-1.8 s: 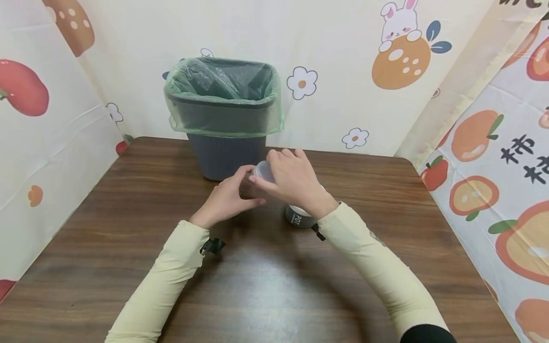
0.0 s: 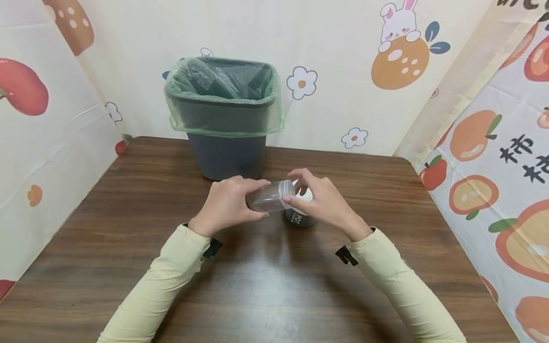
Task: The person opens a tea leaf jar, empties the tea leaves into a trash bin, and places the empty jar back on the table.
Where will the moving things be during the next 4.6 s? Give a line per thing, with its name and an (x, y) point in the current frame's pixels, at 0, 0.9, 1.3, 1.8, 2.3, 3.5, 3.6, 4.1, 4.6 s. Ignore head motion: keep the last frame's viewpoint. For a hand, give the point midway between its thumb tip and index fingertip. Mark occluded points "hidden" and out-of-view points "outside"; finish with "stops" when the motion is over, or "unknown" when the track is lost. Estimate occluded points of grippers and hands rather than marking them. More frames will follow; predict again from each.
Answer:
translucent round jar lid: (288, 194) (284, 194) (284, 196) (289, 201) stops
right hand: (287, 189) (284, 193) (281, 196) (286, 205) stops

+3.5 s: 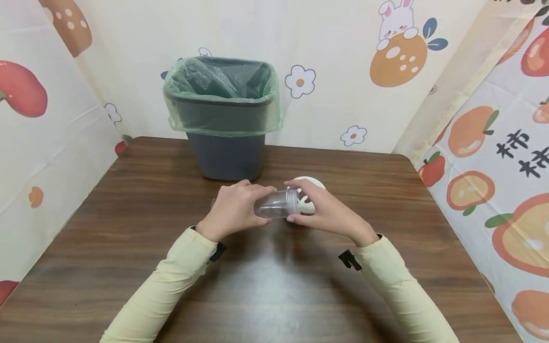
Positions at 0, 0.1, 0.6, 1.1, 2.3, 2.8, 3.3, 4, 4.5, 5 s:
translucent round jar lid: (293, 202) (293, 200) (290, 201) (290, 200) (293, 203) (294, 202) (293, 203) (293, 204) (298, 200) (316, 198)
right hand: (287, 202) (287, 199) (286, 202) (285, 199) (290, 193) (291, 200) (292, 205) (293, 208) (299, 206) (315, 200)

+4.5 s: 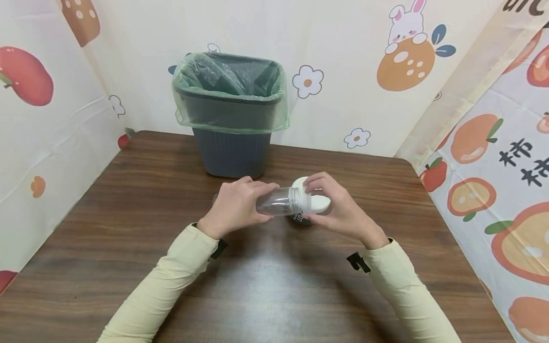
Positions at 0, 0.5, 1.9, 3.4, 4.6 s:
clear plastic tea jar: (256, 202) (254, 201) hidden (251, 203) (235, 188)
translucent round jar lid: (305, 200) (323, 198) (361, 189) (361, 200) (370, 204)
right hand: (306, 206) (322, 201) (357, 187) (357, 201) (357, 170)

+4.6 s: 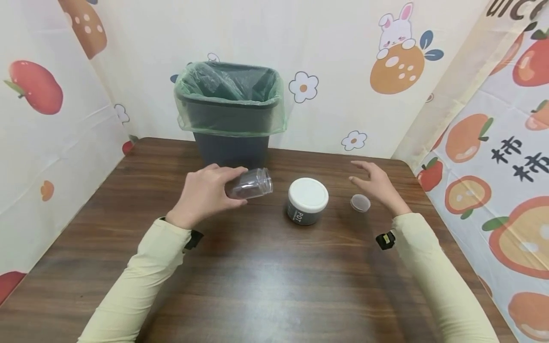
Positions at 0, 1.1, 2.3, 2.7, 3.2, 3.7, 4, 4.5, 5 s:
clear plastic tea jar: (233, 188) (191, 80) (184, 54) (193, 63) stops
left hand: (245, 187) (208, 79) (205, 50) (213, 62) (213, 64) (214, 69) stops
right hand: (353, 170) (327, 87) (276, 89) stops

